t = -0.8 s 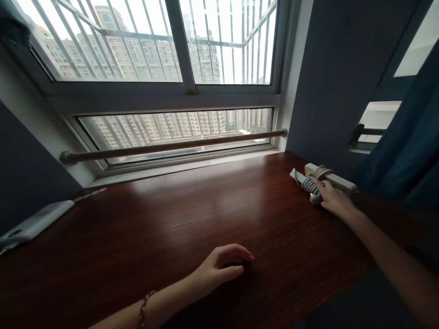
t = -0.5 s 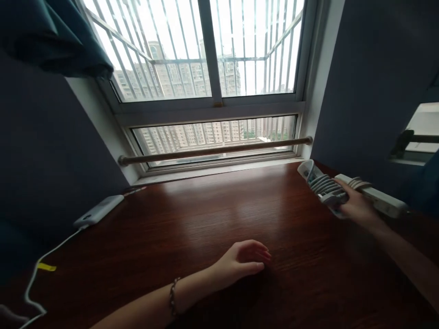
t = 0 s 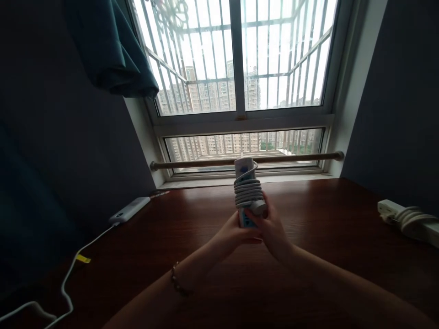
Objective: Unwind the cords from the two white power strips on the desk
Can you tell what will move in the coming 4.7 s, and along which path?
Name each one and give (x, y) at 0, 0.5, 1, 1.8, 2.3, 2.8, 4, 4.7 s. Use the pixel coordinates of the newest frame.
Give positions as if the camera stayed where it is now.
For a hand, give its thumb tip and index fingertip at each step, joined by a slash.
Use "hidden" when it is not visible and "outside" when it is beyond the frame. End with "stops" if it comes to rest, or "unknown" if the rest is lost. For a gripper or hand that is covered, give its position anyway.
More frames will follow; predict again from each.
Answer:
white power strip with blue sockets and cord: (248, 193) (244, 201) (245, 205) (248, 210) (270, 229) (252, 206) (252, 213) (250, 221)
left hand: (264, 233)/(260, 213) (266, 239)/(261, 225) (254, 234)/(259, 220) (241, 216)/(257, 218) (263, 257)/(266, 239) (255, 229)/(247, 220) (253, 222)/(256, 222) (251, 221)/(260, 221)
right hand: (249, 209)/(256, 190) (251, 220)/(255, 197) (256, 213)/(256, 201) (258, 220)/(253, 204) (268, 198)/(252, 203) (256, 213)/(254, 211) (250, 227)/(254, 204) (252, 229)/(253, 206)

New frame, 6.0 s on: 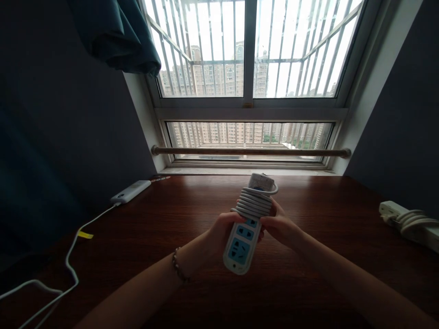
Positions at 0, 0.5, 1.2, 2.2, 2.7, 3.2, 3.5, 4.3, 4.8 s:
white power strip with blue sockets and cord: (250, 221) (250, 226) (251, 227) (245, 211) (252, 216) (253, 215) (252, 216) (250, 227) (249, 227)
left hand: (244, 220)/(262, 223) (245, 216)/(262, 234) (245, 218)/(262, 224) (251, 210)/(253, 209) (257, 226)/(255, 214) (260, 225)/(255, 217) (256, 221)/(256, 211) (248, 218)/(264, 241) (245, 213)/(261, 233)
right hand: (259, 221)/(254, 201) (258, 221)/(253, 218) (265, 231)/(244, 209) (257, 214)/(253, 193) (247, 218)/(253, 202) (250, 213)/(253, 203) (249, 218)/(257, 195) (264, 217)/(241, 206) (265, 204)/(249, 210)

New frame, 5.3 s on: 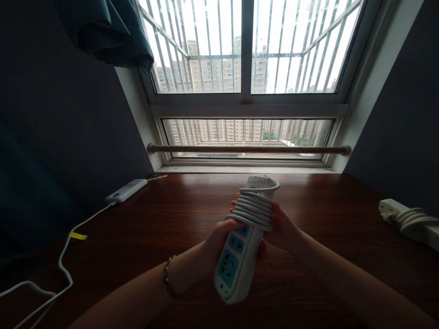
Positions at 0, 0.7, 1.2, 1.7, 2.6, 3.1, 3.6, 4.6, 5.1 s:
white power strip with blue sockets and cord: (246, 235) (246, 219) (248, 225) (246, 227) (244, 231) (243, 235) (247, 238) (238, 214) (245, 218)
left hand: (241, 219)/(262, 241) (255, 224)/(253, 214) (247, 214)/(256, 224) (243, 211)/(255, 228) (234, 207)/(259, 239) (231, 213)/(262, 242) (240, 223)/(263, 247) (253, 222)/(250, 205) unknown
right hand: (272, 201)/(241, 203) (249, 217)/(249, 203) (255, 223)/(244, 212) (255, 223)/(245, 214) (262, 206)/(253, 213) (264, 212)/(253, 221) (265, 209)/(249, 208) (244, 217)/(239, 204) (248, 216)/(245, 206)

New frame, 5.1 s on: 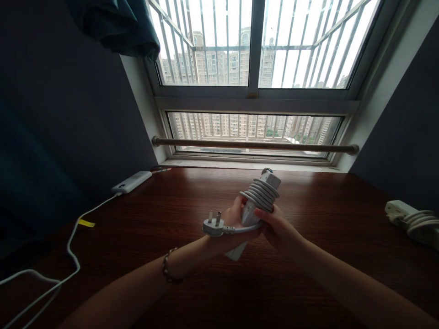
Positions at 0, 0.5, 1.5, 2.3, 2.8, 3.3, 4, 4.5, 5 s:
white power strip with blue sockets and cord: (251, 213) (250, 217) (254, 228) (249, 233) (245, 236) (248, 239) (251, 246) (249, 250) (255, 249)
right hand: (254, 210)/(250, 201) (275, 198)/(251, 199) (278, 194)/(257, 193) (258, 221)/(250, 201) (255, 215)/(250, 202) (255, 212)/(252, 199) (269, 205)/(255, 196) (267, 203)/(254, 201) (274, 193)/(259, 188)

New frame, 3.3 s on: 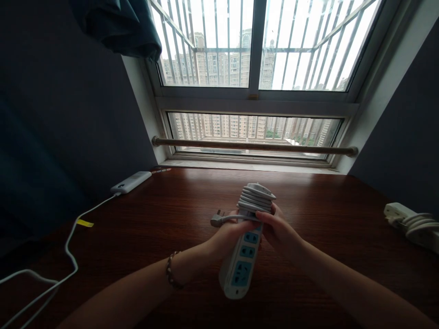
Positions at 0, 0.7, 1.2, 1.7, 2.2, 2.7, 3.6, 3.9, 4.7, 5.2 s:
white power strip with blue sockets and cord: (247, 240) (250, 247) (248, 251) (254, 250) (246, 241) (238, 243) (224, 221) (245, 202) (233, 216) (238, 196)
left hand: (260, 221)/(259, 227) (258, 235)/(263, 241) (251, 237)/(263, 245) (264, 246)/(264, 243) (256, 224)/(261, 217) (265, 235)/(263, 209) (238, 217)/(252, 212) (241, 156)/(259, 178) unknown
right hand: (254, 213)/(251, 200) (268, 207)/(254, 197) (266, 204)/(254, 202) (274, 194)/(259, 189) (256, 215)/(273, 175) (248, 228)/(245, 203) (279, 173)/(279, 163) (279, 139)/(285, 127) (270, 146)/(273, 134) (277, 135)/(282, 131)

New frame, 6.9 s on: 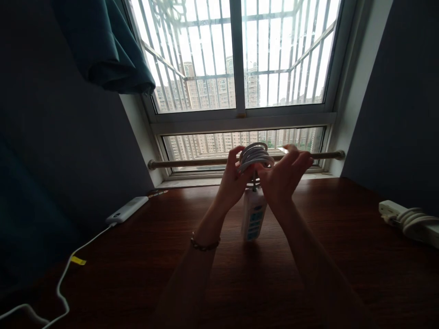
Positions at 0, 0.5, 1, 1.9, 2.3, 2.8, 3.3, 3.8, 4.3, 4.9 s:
white power strip with blue sockets and cord: (253, 214) (255, 222) (265, 212) (218, 188) (218, 198) (220, 201) stops
left hand: (257, 165)/(248, 150) (253, 166)/(249, 153) (270, 198)/(267, 180) (234, 195)/(237, 182) (235, 199)/(233, 192) (235, 202)/(234, 196) (235, 201)/(233, 196) (234, 202)/(234, 197) (238, 198)/(238, 182) (277, 261)/(278, 234)
right hand: (259, 160)/(281, 147) (257, 172)/(257, 151) (276, 154)/(282, 143) (287, 176)/(290, 171) (282, 189)/(281, 187) (278, 191)/(278, 191) (277, 190)/(278, 192) (277, 190)/(276, 193) (281, 184)/(280, 183) (305, 194)/(302, 188)

